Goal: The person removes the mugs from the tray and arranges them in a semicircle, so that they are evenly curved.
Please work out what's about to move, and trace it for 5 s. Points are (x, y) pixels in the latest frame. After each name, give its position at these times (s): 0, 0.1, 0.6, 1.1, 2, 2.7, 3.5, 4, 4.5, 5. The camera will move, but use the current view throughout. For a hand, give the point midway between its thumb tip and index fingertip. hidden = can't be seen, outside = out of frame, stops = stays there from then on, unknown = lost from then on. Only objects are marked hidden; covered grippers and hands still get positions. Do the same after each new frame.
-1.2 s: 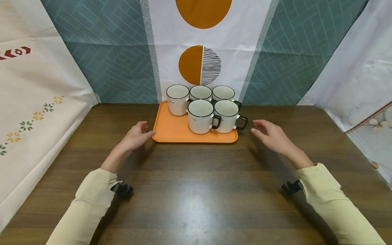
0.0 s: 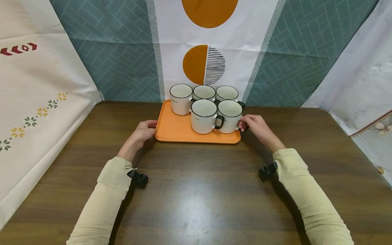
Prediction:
white mug with black handle: (230, 116) (230, 116) (229, 117) (230, 116) (255, 85) (262, 99) (255, 105) (254, 104) stops
right hand: (239, 121) (239, 122) (241, 121) (243, 121) (270, 94) (272, 102) (267, 107) (264, 107) (263, 106) (273, 93)

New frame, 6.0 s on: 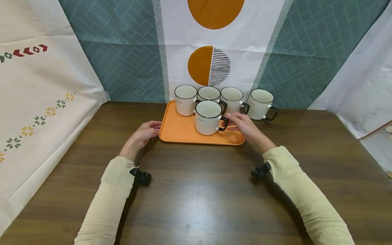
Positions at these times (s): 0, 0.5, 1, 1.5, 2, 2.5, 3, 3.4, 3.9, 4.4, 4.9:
white mug with black handle: (208, 118) (207, 117) (208, 118) (208, 118) (217, 111) (237, 96) (270, 82) (289, 84) (300, 94) (293, 105) (288, 110)
right hand: (224, 117) (219, 122) (220, 125) (219, 127) (228, 122) (249, 108) (282, 95) (299, 96) (307, 104) (298, 114) (291, 119)

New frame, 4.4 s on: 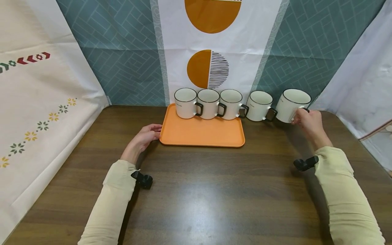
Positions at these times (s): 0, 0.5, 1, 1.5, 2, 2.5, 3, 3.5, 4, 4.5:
white mug with black handle: (292, 106) (287, 111) (286, 111) stops
right hand: (297, 115) (290, 120) (290, 120) (289, 122) (288, 123) (286, 122) (281, 119) (291, 118) (296, 104) (254, 104)

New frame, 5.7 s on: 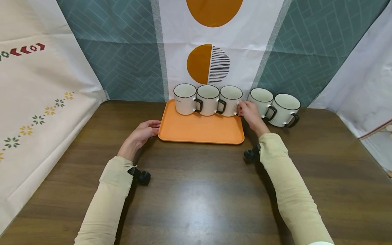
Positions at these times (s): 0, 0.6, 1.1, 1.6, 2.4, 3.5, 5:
white mug with black handle: (230, 101) (231, 101) (248, 96) (280, 83) hidden (311, 119) (304, 125)
right hand: (238, 105) (240, 104) (261, 100) (298, 89) unknown

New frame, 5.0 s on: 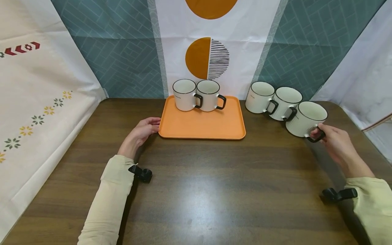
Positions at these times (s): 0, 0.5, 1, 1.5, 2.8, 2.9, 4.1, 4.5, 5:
white mug with black handle: (208, 96) (208, 96) (208, 96) (208, 96) (207, 96) (208, 96) (214, 101) (220, 107) (234, 105)
right hand: (316, 128) (314, 128) (336, 113) (266, 114) (217, 97) (215, 98) (224, 100) (232, 106) (248, 106)

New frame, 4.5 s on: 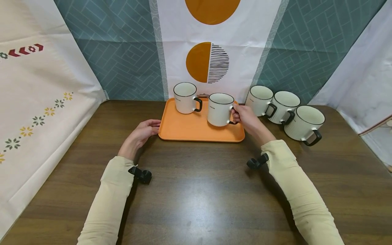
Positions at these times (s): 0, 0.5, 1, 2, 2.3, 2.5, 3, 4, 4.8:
white mug with black handle: (220, 110) (234, 108) (266, 103) (350, 97) (352, 107) (353, 111) (354, 124) (331, 143) hidden
right hand: (231, 108) (247, 109) (284, 108) (376, 111) (374, 119) (373, 124) (373, 137) (350, 158) unknown

